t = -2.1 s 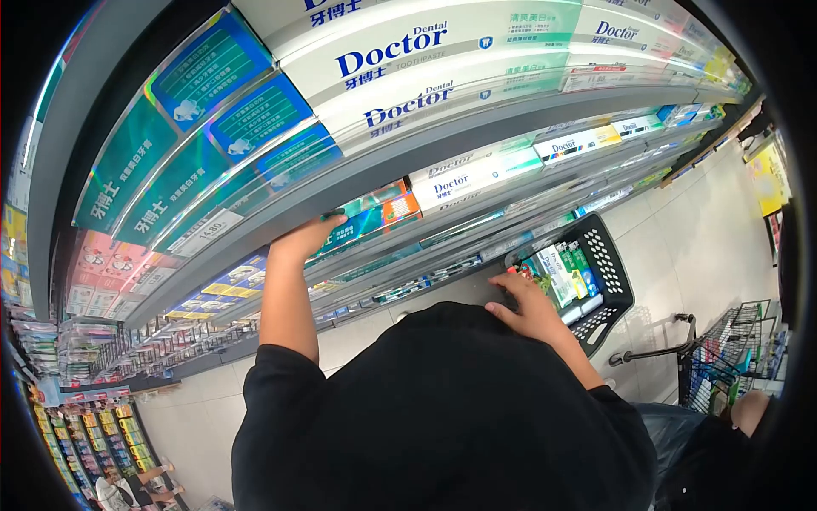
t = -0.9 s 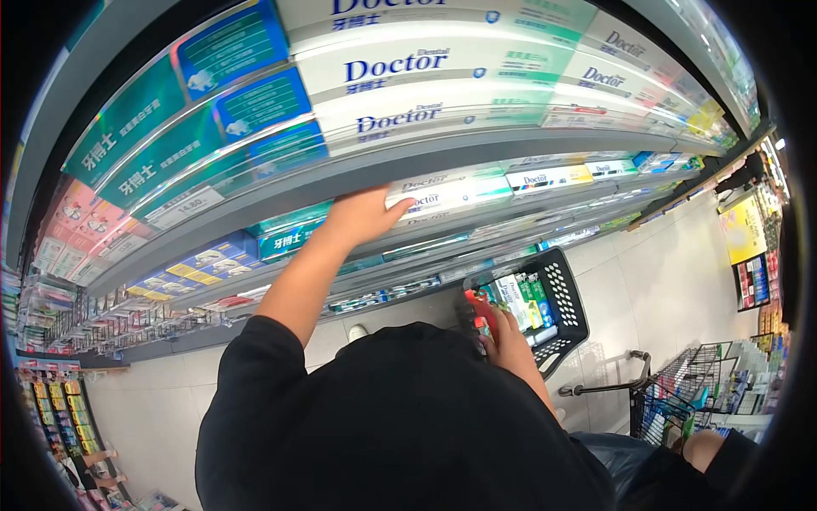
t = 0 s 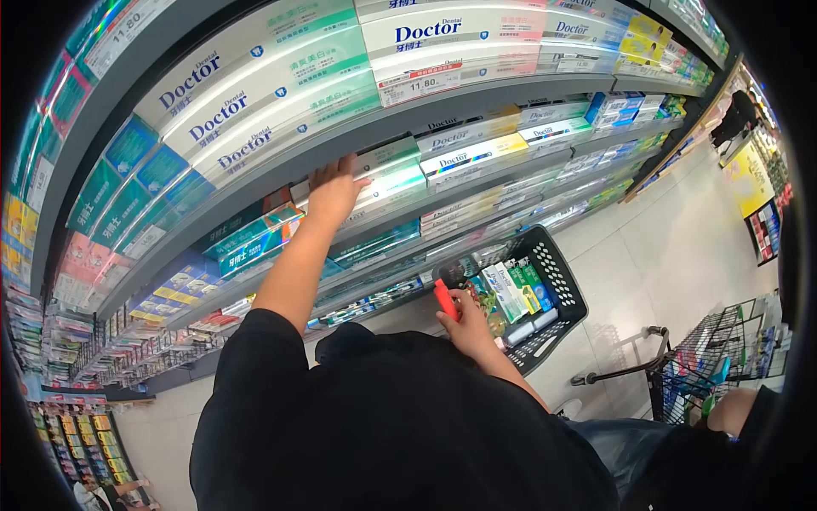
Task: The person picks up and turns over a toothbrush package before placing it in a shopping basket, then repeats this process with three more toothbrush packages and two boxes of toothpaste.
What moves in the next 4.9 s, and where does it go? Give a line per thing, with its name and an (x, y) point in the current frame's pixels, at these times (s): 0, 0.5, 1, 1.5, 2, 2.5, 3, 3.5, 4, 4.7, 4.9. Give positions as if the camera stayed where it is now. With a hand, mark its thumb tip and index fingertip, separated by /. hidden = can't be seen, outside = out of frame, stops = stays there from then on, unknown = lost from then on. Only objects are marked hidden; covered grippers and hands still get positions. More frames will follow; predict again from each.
white and green Doctor toothpaste box: (370, 162) (371, 207) (371, 291) (340, 283) (370, 267) (415, 217) (397, 228) (380, 243) (387, 246) (398, 253) (398, 254)
black shopping basket with red handle: (513, 300) (519, 296) (513, 291) (512, 291) (529, 277) stops
left hand: (368, 181)/(352, 155) (375, 240)/(349, 205) (363, 308)/(359, 275) (329, 297)/(329, 268) (354, 277)/(352, 250) (354, 252)/(330, 222) (336, 261)/(307, 221) (323, 271)/(301, 240) (325, 271)/(310, 249) (339, 279)/(323, 265) (340, 277)/(323, 268)
right hand: (438, 316)/(450, 292) (458, 299)/(468, 279) (482, 287)/(487, 265) (519, 287)/(520, 262) (404, 250)/(404, 237) (497, 187)/(476, 188) (479, 197)/(468, 177) (443, 227)/(445, 186) (448, 229)/(445, 187) (454, 222)/(451, 188) (456, 227)/(448, 191)

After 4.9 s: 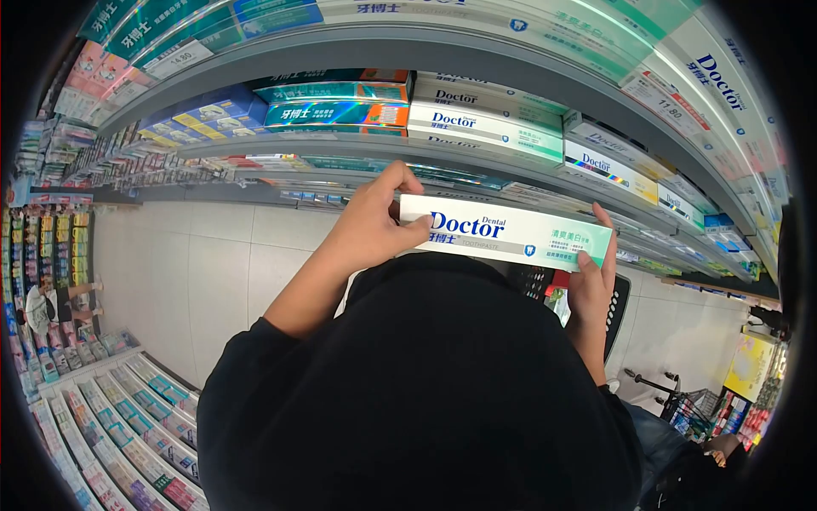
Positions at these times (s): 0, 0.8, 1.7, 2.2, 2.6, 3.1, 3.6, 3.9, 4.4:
white and green Doctor toothpaste box: (504, 231) (505, 207) (478, 220) (470, 260) (505, 217) (524, 115) (522, 110) (525, 108) (515, 109)
black shopping basket with red handle: (569, 307) (569, 307) (569, 307) (569, 307) (569, 307) (591, 319) stops
left hand: (429, 220)/(413, 196) (417, 200)/(417, 157) (391, 183)/(408, 212) (404, 218)/(414, 233) (465, 227)/(464, 183) (489, 124)/(493, 76) (482, 119)/(492, 84) (483, 109)/(496, 86) (479, 105)/(482, 88)
right hand: (578, 252)/(592, 206) (606, 248)/(594, 205) (587, 221)/(543, 235) (556, 292)/(552, 248) (567, 266)/(588, 224) (568, 282)/(585, 260) (567, 280)/(583, 264) (569, 278)/(584, 267) (568, 288)/(585, 276)

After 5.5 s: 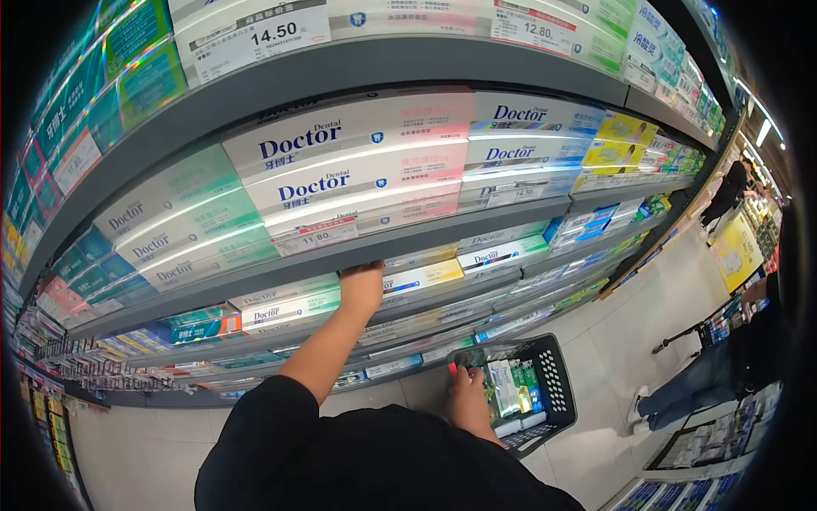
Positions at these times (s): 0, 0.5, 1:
white and yellow Doctor toothpaste box: (408, 258) (405, 256) (427, 359)
black shopping basket with red handle: (513, 393) (530, 393) (510, 405)
left hand: (380, 273)/(377, 256) (380, 273)/(382, 244) (389, 376)/(399, 346)
right hand: (456, 390)/(462, 369) (465, 386)/(485, 360) (471, 399)/(501, 345)

